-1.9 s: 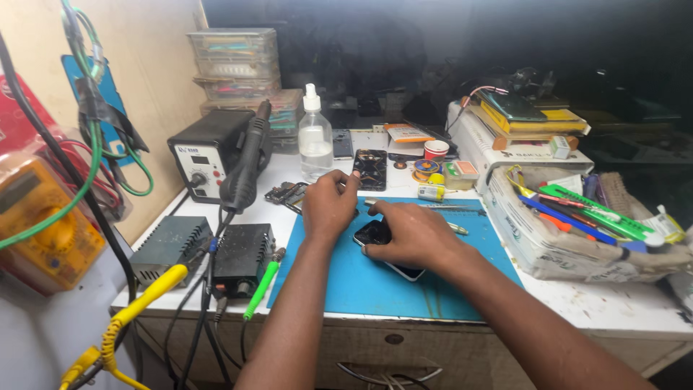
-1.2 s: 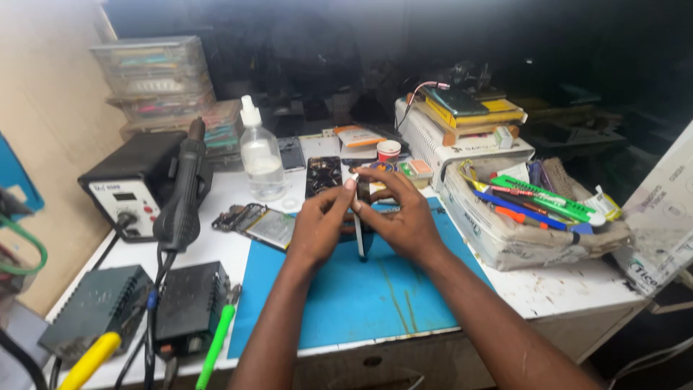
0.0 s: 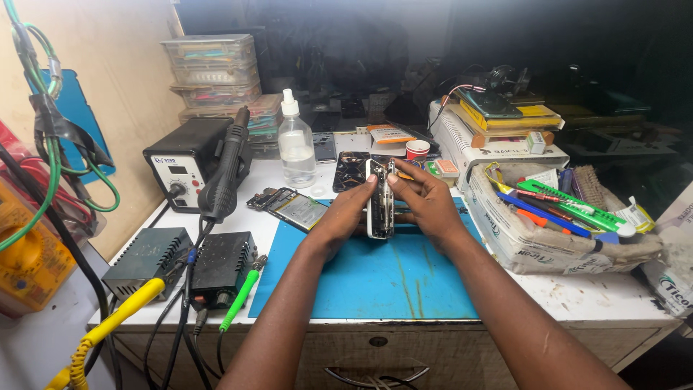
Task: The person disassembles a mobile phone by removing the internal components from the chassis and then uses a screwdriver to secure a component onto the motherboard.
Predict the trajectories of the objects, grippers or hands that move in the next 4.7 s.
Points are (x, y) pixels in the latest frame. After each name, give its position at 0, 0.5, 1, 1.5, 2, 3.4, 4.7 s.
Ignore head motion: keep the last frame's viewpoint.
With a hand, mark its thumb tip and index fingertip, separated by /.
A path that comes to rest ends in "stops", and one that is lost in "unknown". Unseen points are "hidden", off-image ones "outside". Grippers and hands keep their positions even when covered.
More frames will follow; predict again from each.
white-edged phone chassis: (375, 202) (378, 205) (375, 228) (375, 219) (380, 210) (387, 228) (378, 227)
black phone screen assembly: (389, 198) (389, 202) (378, 211) (378, 204) (378, 201) (386, 221) (378, 220)
metal tweezers: hidden hidden hidden hidden hidden (414, 202) (397, 202)
left hand: (372, 175)/(386, 184) (374, 174)/(386, 188) (397, 219)/(368, 192) (389, 221)/(368, 187) (388, 224)/(370, 185) (391, 253)/(397, 206) (366, 238)/(370, 198)
right hand: (391, 179)/(392, 161) (394, 178)/(391, 177) (396, 193)/(399, 190) (403, 191)/(392, 192) (402, 194)/(394, 192) (416, 208)/(418, 201) (389, 247)/(400, 203)

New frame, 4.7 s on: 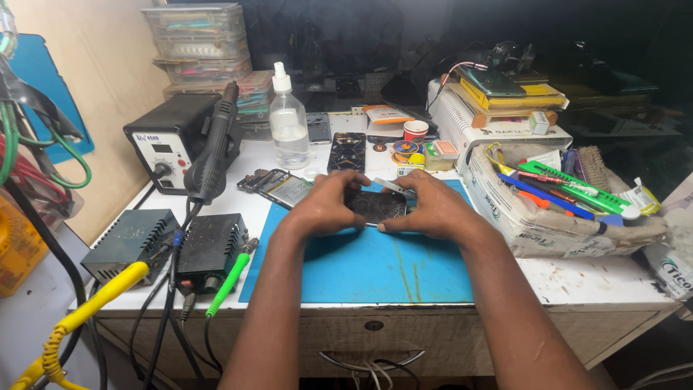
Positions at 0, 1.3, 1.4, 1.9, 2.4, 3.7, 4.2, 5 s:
white-edged phone chassis: (375, 213) (363, 221) (363, 221) (363, 221) (368, 221) (369, 219) (369, 219) (376, 227)
black phone screen assembly: (375, 206) (363, 211) (363, 211) (357, 207) (360, 203) (354, 190) (376, 150) (401, 178)
metal tweezers: (394, 187) (382, 202) (382, 203) (380, 205) (389, 198) (398, 160) (431, 149) (449, 170)
left hand: (362, 225)/(366, 182) (335, 163)/(340, 170) (335, 162)/(340, 168) (331, 160)/(334, 174) (356, 167)/(340, 184) (324, 140)/(319, 156) (297, 136)/(307, 156) (376, 233)/(370, 213)
right hand: (385, 234)/(397, 188) (366, 238)/(395, 205) (364, 238)/(392, 207) (364, 233)/(392, 209) (368, 208)/(387, 200) (393, 167)/(388, 189) (403, 161)/(409, 163) (424, 170)/(428, 185)

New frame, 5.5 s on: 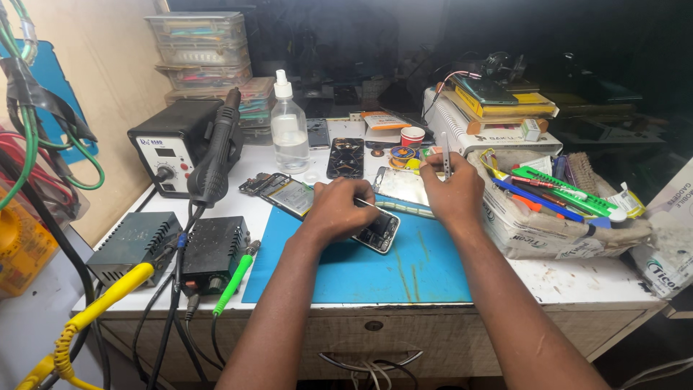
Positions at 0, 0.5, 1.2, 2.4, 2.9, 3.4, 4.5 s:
white-edged phone chassis: (371, 226) (360, 175) (349, 168) (358, 184) stops
metal tweezers: (446, 157) (411, 171) hidden hidden hidden hidden (424, 162)
left hand: (375, 216)/(367, 211) (353, 170)/(356, 166) (348, 167)/(347, 157) (354, 177)/(350, 161) (343, 176)/(349, 163) (343, 176)/(352, 171) (346, 172)/(355, 172)
right hand: (425, 166)/(432, 165) (386, 185)/(390, 182) (402, 185)/(397, 174) (384, 185)/(382, 180) (390, 197)/(393, 193) (413, 180)/(415, 179) (429, 146)/(432, 155)

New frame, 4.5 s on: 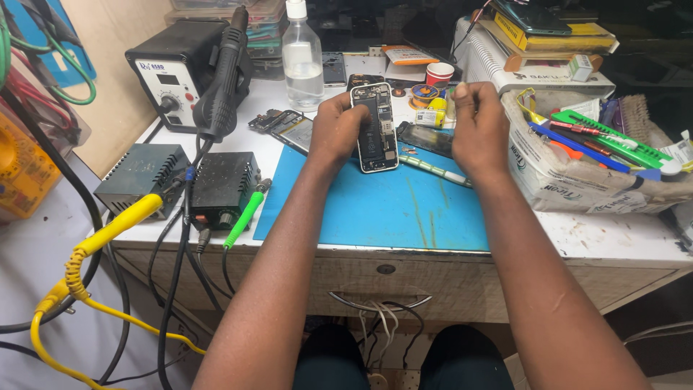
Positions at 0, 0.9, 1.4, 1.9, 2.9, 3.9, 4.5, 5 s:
white-edged phone chassis: (375, 128) (384, 130) (384, 129) (385, 129) (386, 131) (374, 111) (366, 104) (365, 104)
metal tweezers: (452, 106) (434, 102) (433, 102) (433, 100) (432, 103) (446, 121) (429, 134) (424, 136)
left hand: (363, 114)/(372, 115) (378, 123)/(388, 109) (377, 124)/(387, 109) (379, 124)/(391, 109) (379, 127)/(390, 114) (374, 101)/(372, 91) (362, 89)/(366, 90) (360, 89)/(363, 90)
right hand: (460, 86)/(461, 98) (416, 124)/(428, 97) (413, 125)/(427, 99) (413, 125)/(424, 99) (412, 130)/(424, 102) (411, 114)/(415, 96) (405, 125)/(399, 102) (399, 126)/(394, 103)

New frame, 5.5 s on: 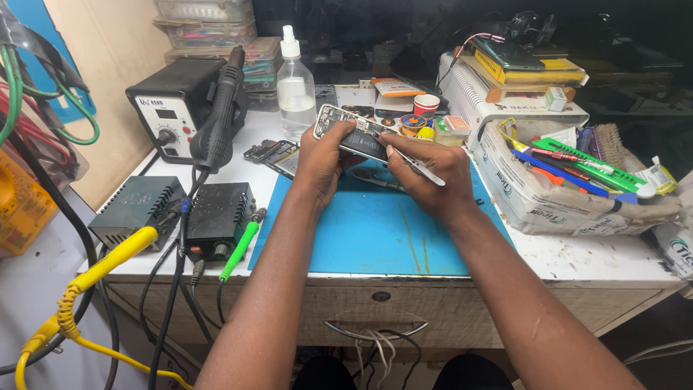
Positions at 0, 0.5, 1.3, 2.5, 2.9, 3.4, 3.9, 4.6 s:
white-edged phone chassis: (356, 134) (355, 134) (353, 134) (366, 157) (369, 156) (370, 157) (373, 156) (376, 161)
metal tweezers: (414, 165) (399, 181) (384, 187) (428, 151) (421, 156) (434, 151) (459, 117) (449, 117)
left hand: (352, 121)/(354, 120) (350, 122)/(353, 121) (347, 124)/(352, 121) (356, 126)/(370, 132) (359, 123)/(370, 127) (364, 123)/(373, 129) (379, 149)/(376, 125) (378, 152)/(378, 134)
right hand: (391, 158)/(386, 135) (380, 162)/(372, 140) (374, 168)/(367, 139) (403, 142)/(411, 127) (395, 148)/(397, 134) (408, 139)/(423, 125) (427, 123)/(452, 110) (419, 124)/(447, 110)

